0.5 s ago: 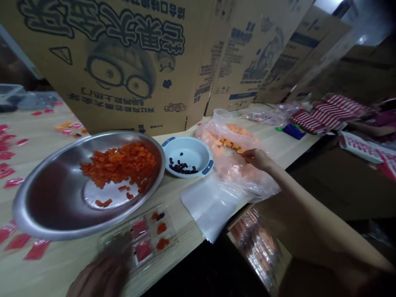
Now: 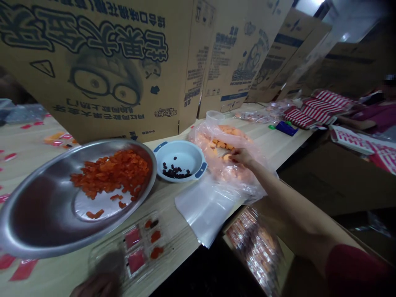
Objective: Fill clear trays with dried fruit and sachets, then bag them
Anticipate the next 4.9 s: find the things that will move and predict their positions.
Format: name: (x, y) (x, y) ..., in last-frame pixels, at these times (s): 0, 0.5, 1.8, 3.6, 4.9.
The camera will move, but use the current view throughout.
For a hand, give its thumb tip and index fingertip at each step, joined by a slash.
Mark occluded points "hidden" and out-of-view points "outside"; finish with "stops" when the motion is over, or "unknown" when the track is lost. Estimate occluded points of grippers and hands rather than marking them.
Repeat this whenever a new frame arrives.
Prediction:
clear compartment tray: (128, 250) (128, 250) (128, 250) (128, 250) outside
red sachet: (137, 261) (137, 261) (137, 261) (137, 261) outside
orange crescent slice: hidden (165, 236) (103, 263) (103, 263) (95, 276)
orange crescent slice: hidden hidden (228, 151) (109, 281) outside

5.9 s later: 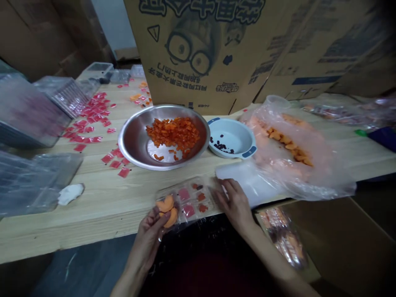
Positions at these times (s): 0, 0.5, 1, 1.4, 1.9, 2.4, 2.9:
clear compartment tray: (184, 203) (178, 204) (200, 203) (217, 219) (224, 207) (227, 202) (217, 198)
clear plastic lid: (184, 202) (178, 203) (200, 202) (217, 219) (224, 206) (227, 201) (217, 197)
clear packaging bag: (244, 183) (245, 181) (247, 185) (247, 185) (247, 183) (238, 189) (218, 195)
red sachet: (188, 211) (187, 208) (212, 202) (229, 220) (236, 208) (231, 203) (226, 198)
orange crescent slice: (165, 204) (162, 208) (187, 203) (205, 221) (213, 206) (211, 207) (208, 207)
orange crescent slice: (171, 218) (172, 221) (198, 219) (218, 236) (225, 220) (222, 226) (218, 213)
left hand: (172, 213)/(168, 204) (171, 215)/(167, 202) (197, 212)/(191, 202) (218, 230)/(212, 219) (225, 213)/(220, 204) (225, 214)/(221, 209) (212, 230)/(211, 239)
right hand: (216, 191)/(216, 182) (233, 197)/(236, 201) (239, 192)/(241, 197) (240, 195)/(239, 194) (236, 188)/(232, 189) (219, 203)/(213, 203) (202, 229)/(195, 235)

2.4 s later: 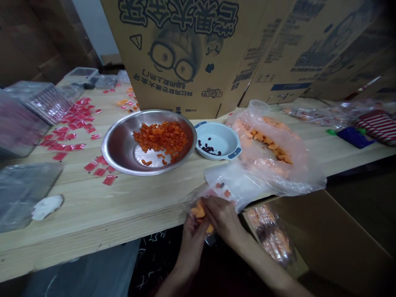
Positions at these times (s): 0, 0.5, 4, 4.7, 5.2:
clear compartment tray: (213, 203) (203, 200) hidden hidden hidden
clear plastic lid: (213, 202) (203, 199) hidden hidden hidden
clear packaging bag: (224, 190) (204, 197) hidden hidden hidden
orange crescent slice: (210, 228) (205, 214) hidden hidden hidden
clear compartment tray: hidden hidden (167, 214) (169, 195) (172, 194)
left hand: (211, 215)/(209, 210) (199, 232)/(199, 242) (4, 234)/(25, 237) (139, 160)/(142, 161) (149, 165)/(152, 165)
right hand: (206, 205)/(201, 205) (188, 232)/(182, 239) (159, 239)/(147, 220) (191, 204)/(178, 193) (210, 144)/(210, 147)

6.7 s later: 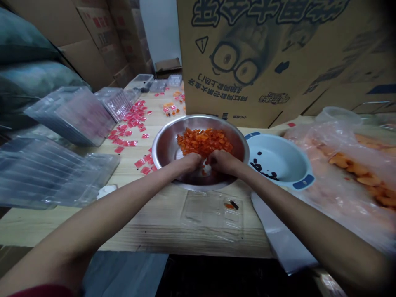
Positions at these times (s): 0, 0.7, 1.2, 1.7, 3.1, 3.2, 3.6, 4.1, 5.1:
orange dried fruit piece: hidden hidden (212, 163) (233, 230) stops
red sachet: hidden hidden hidden hidden hidden hidden hidden (172, 209) (210, 226)
left hand: (203, 168)/(200, 166) (185, 168)/(188, 170) (225, 213)/(231, 216) (217, 218)/(220, 220) (216, 205)/(218, 203) (217, 207)/(217, 198) (150, 174)/(151, 170) (171, 215)/(174, 208) (172, 222)/(171, 211)
right hand: (214, 167)/(209, 165) (213, 172)/(212, 174) (218, 166)/(217, 168) (239, 231)/(237, 238) (235, 238)/(230, 215) (236, 239)/(233, 215) (222, 241)/(221, 214) (245, 247)/(233, 227) outside

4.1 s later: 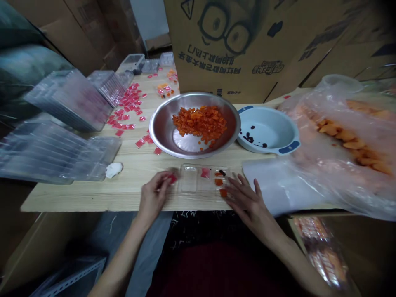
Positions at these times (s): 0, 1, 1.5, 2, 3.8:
red sachet: (171, 177) (203, 191) stops
right hand: (232, 200)/(223, 186) outside/(394, 149) unknown

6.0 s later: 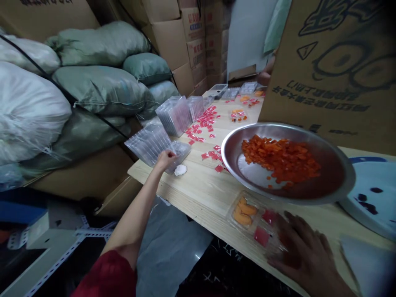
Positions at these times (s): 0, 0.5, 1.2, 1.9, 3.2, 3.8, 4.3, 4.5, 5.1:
clear plastic lid: (178, 153) (178, 153) (178, 153) (178, 152) (249, 260) (256, 233) (247, 236) (244, 234) (171, 156)
left hand: (177, 157)/(175, 157) (179, 156)/(174, 159) (178, 154)/(175, 154) (179, 156)/(176, 155) (236, 224)/(233, 233) (282, 284)/(271, 283) (266, 265)/(261, 273) (256, 262)/(255, 268) (185, 166)/(185, 167)
right hand: (274, 250)/(279, 218) (274, 250)/(277, 219) (274, 250)/(277, 219) (274, 250)/(277, 220) (283, 233)/(283, 208) (285, 239)/(237, 212) (274, 239)/(232, 216) (271, 238)/(229, 215) (198, 180)/(206, 178)

